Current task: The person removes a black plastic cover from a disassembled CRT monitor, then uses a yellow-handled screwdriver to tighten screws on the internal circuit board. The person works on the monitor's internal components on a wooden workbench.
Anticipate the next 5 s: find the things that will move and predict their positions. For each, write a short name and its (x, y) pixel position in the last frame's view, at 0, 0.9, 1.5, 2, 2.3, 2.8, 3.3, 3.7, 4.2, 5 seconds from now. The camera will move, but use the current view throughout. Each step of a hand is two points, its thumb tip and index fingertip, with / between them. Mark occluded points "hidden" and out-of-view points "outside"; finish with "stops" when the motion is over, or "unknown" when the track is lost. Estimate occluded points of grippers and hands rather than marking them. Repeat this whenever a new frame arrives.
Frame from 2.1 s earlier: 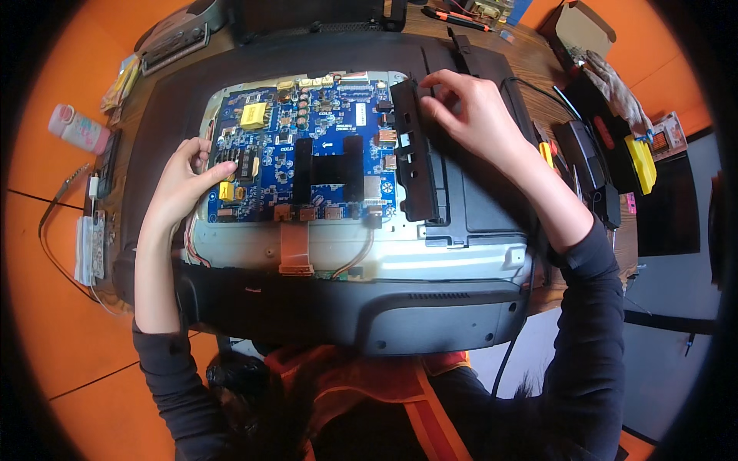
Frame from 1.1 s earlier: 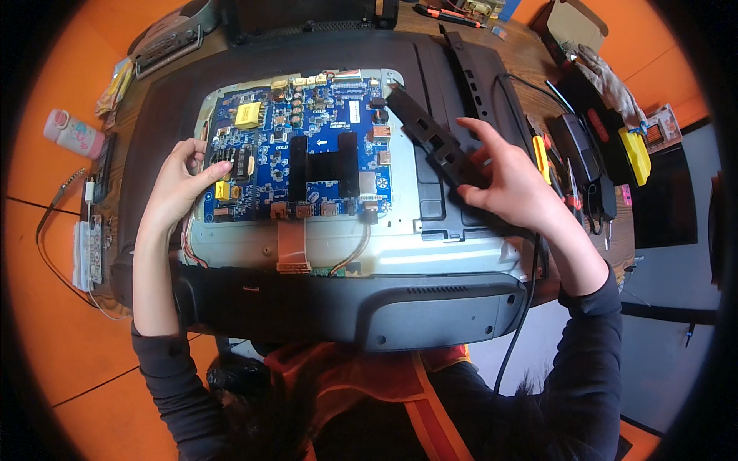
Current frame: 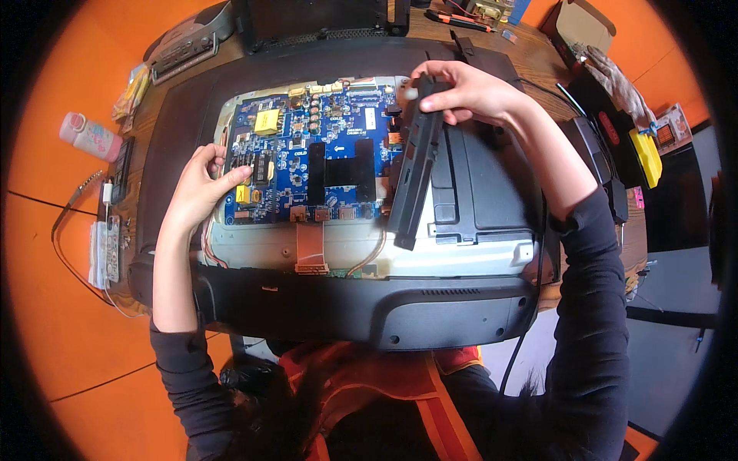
shorter black plastic port cover strip: (417, 156) (412, 172) (410, 135) (419, 151) (418, 151) (415, 153) (409, 147) (405, 149) (396, 139) (394, 157)
left hand: (249, 171)/(231, 165) (248, 171)/(231, 166) (247, 171)/(229, 166) (245, 172)/(230, 166) (241, 178)/(226, 167) (238, 187)/(221, 171) (237, 190)/(220, 174) (234, 191)/(218, 176) (283, 99)/(285, 82) (356, 116)/(352, 87)
right hand: (418, 107)/(410, 90) (417, 119)/(413, 102) (429, 183)/(406, 177) (453, 138)/(434, 129) (437, 193)/(428, 113) (438, 236)/(420, 142) (438, 229)/(443, 190) (433, 224)/(428, 195) (430, 199)/(424, 179) (449, 138)/(449, 116)

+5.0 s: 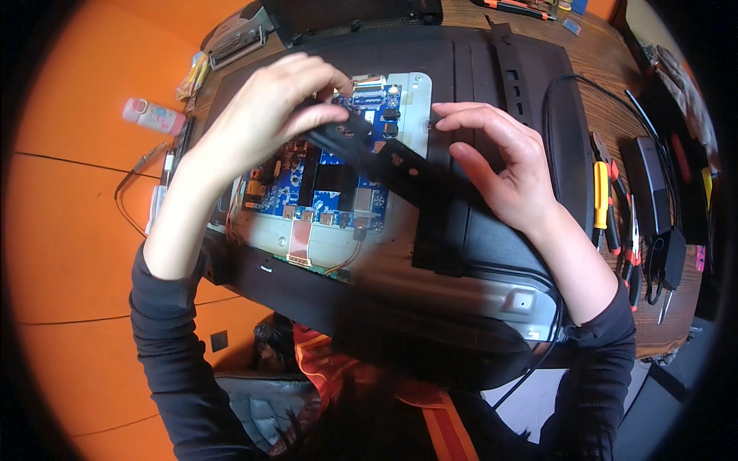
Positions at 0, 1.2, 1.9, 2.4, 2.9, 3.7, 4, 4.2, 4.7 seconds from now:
shorter black plastic port cover strip: (386, 165) (398, 155) (403, 155) (403, 152) (403, 152) (406, 147) (403, 151) (404, 152) (402, 139)
left hand: (344, 123)/(343, 91) (399, 162)/(368, 179) (397, 168)/(371, 199) (367, 138)/(350, 133) (370, 189)/(410, 94) (369, 172)/(397, 90) (367, 180)/(400, 91) (372, 187)/(402, 92) (368, 166)/(365, 139)
right hand: (446, 149)/(443, 123) (466, 132)/(458, 121) (439, 193)/(430, 166) (433, 205)/(421, 166) (429, 207)/(423, 168) (430, 202)/(421, 162) (429, 214)/(414, 167) (427, 218)/(412, 168) (428, 208)/(409, 152)

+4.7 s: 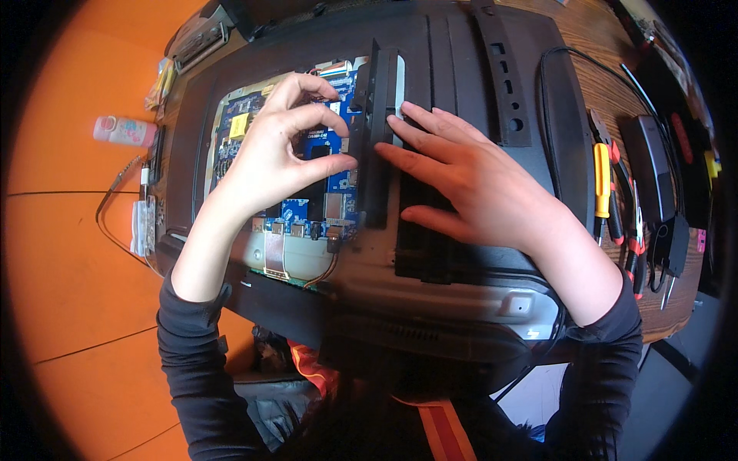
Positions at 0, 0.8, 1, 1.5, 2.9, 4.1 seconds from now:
left hand: (340, 164)/(334, 134) (370, 87)/(342, 94) (365, 87)/(350, 103) (341, 86)/(334, 93) (345, 214)/(366, 78) (355, 134)/(347, 94)
right hand: (410, 205)/(384, 145) (408, 213)/(384, 152) (406, 211)/(384, 148) (402, 220)/(378, 144) (417, 215)/(396, 140) (424, 200)/(397, 127)

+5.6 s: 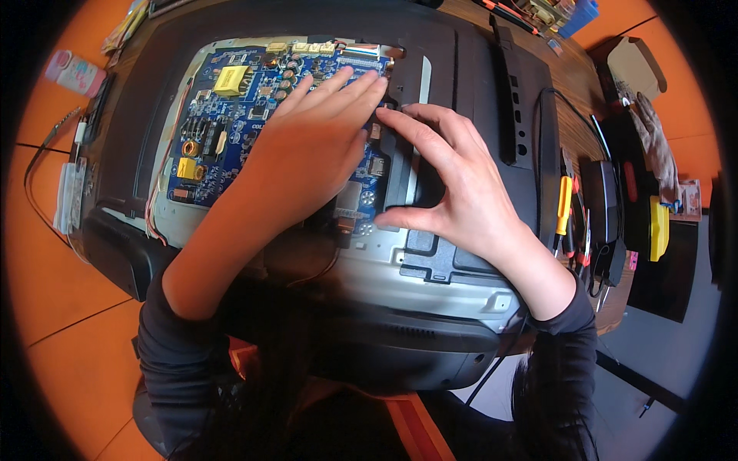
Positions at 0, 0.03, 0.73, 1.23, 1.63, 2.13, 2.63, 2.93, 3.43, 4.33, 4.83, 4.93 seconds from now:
shorter black plastic port cover strip: (399, 133) (399, 132) (421, 134) (396, 149) (404, 151) (396, 152) (399, 154) (400, 153) (395, 159) (401, 150) (389, 162) (389, 162)
longer black plastic port cover strip: (514, 92) (514, 92) (514, 92) (514, 92) (514, 92) (514, 92) (514, 92) (514, 92) (514, 92) (514, 92) (514, 92) (505, 66)
left hand: (354, 131)/(379, 84) (354, 131)/(379, 84) (357, 130)/(379, 84) (354, 128)/(384, 81) (358, 128)/(379, 81) (355, 123)/(380, 79) (382, 134)/(379, 68) (383, 147)/(386, 74) (390, 145)/(388, 77) (382, 150)/(384, 78) stops
right hand: (388, 216)/(390, 116) (389, 215)/(390, 117) (428, 222)/(428, 114) (409, 257)/(404, 126) (423, 203)/(428, 126) (407, 190)/(418, 131) (403, 198)/(432, 115) (400, 200)/(431, 113) (407, 191)/(433, 110) (400, 197)/(423, 117) (491, 121)/(502, 76) (507, 130)/(501, 76)

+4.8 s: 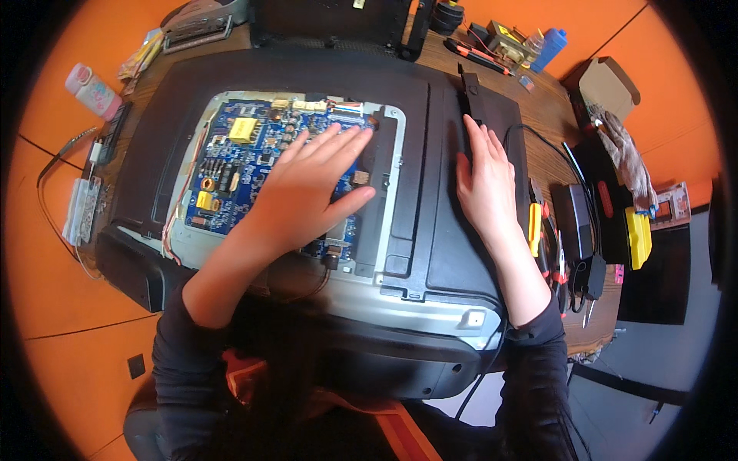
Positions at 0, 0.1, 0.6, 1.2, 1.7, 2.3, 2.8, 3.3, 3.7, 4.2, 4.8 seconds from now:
longer black plastic port cover strip: (473, 113) (469, 111) (337, 116) (194, 184) (215, 312) (221, 340) (206, 384) (218, 341) (163, 294) (150, 333) (195, 361)
left hand: (368, 192)/(365, 132) (368, 193)/(365, 134) (355, 152)/(360, 110) (170, 189)/(202, 163) (248, 281)/(255, 254) (249, 297)/(249, 270) (242, 341)/(215, 295) (224, 303)/(219, 275) (137, 239)/(150, 216) (192, 251)/(203, 212) (260, 288)/(259, 266)
right hand: (463, 161)/(470, 119) (478, 168)/(470, 120) (425, 198)/(405, 183) (475, 188)/(484, 151) (397, 278)/(387, 256) (400, 315)/(405, 307) (410, 362)/(391, 304) (383, 335)/(382, 300) (377, 329)/(366, 241) (381, 248)/(383, 131) (377, 294)/(374, 293)

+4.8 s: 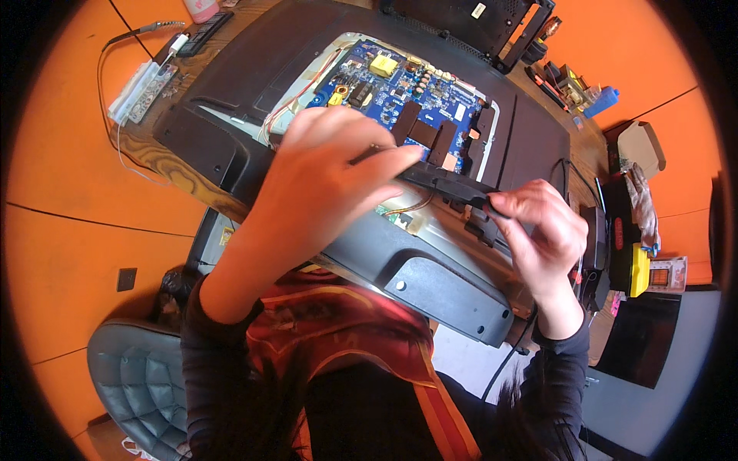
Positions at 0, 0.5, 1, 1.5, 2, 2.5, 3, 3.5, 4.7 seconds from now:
longer black plastic port cover strip: (415, 173) (373, 211) (387, 176) (389, 86) (413, 80) (414, 170) (401, 187) (388, 172) (386, 161)
left hand: (384, 185)/(410, 157) (310, 200)/(323, 185) (338, 170)/(346, 145) (361, 122)/(363, 106) (421, 132)/(422, 98) (282, 147)/(274, 114) (345, 188)/(383, 152) (333, 171)/(354, 138) (339, 158)/(363, 130)
right hand: (490, 210)/(494, 204) (448, 249)/(452, 240) (459, 198)/(463, 192) (528, 130)/(515, 93) (431, 173)/(436, 133) (473, 210)/(454, 190) (442, 206)/(422, 187) (485, 207)/(483, 191) (458, 202)/(456, 181)

